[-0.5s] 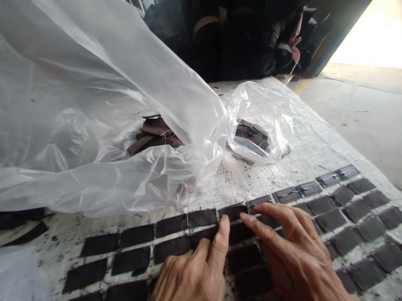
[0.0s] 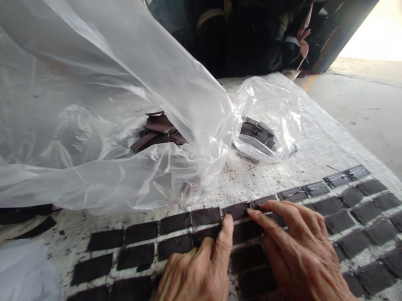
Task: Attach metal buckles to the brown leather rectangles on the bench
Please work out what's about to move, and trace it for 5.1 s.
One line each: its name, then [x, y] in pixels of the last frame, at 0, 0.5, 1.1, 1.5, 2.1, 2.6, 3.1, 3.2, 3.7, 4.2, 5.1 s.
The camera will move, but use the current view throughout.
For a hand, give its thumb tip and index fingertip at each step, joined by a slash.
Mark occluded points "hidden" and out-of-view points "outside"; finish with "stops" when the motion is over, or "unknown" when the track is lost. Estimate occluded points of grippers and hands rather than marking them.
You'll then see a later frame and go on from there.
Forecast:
left hand: [200, 264]/[227, 219] [203, 272]/[229, 219] [205, 267]/[224, 214] [214, 272]/[227, 219] [246, 278]/[259, 226] [246, 255]/[270, 219] [254, 247]/[262, 210] [253, 249]/[261, 212] [248, 244]/[260, 209] [250, 242]/[260, 209] [249, 240]/[262, 207]
right hand: [274, 231]/[253, 215] [271, 226]/[250, 212] [295, 220]/[275, 209] [303, 240]/[286, 213] [297, 260]/[281, 230] [288, 204]/[280, 186] [285, 202]/[277, 185] [287, 202]/[277, 185] [316, 193]/[311, 178] [307, 222]/[284, 201] [314, 212]/[301, 188]

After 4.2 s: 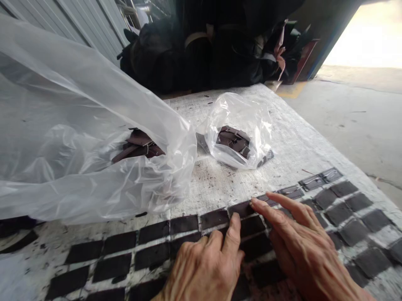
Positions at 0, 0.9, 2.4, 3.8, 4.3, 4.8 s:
left hand: [229, 250]/[237, 216] [228, 248]/[238, 214] [232, 246]/[237, 219] [201, 247]/[209, 220] [186, 242]/[200, 223] [181, 254]/[207, 222]
right hand: [277, 227]/[257, 207] [284, 217]/[269, 194] [285, 217]/[269, 195] [252, 223]/[231, 214] [252, 228]/[232, 219] [261, 221]/[243, 206]

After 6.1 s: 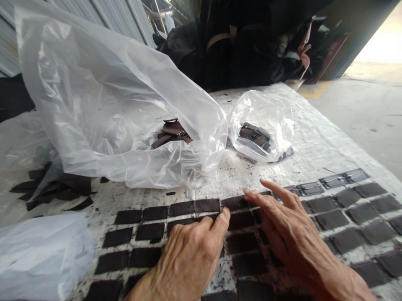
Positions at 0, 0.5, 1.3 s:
right hand: [271, 216]/[247, 196] [276, 214]/[257, 190] [274, 210]/[256, 192]

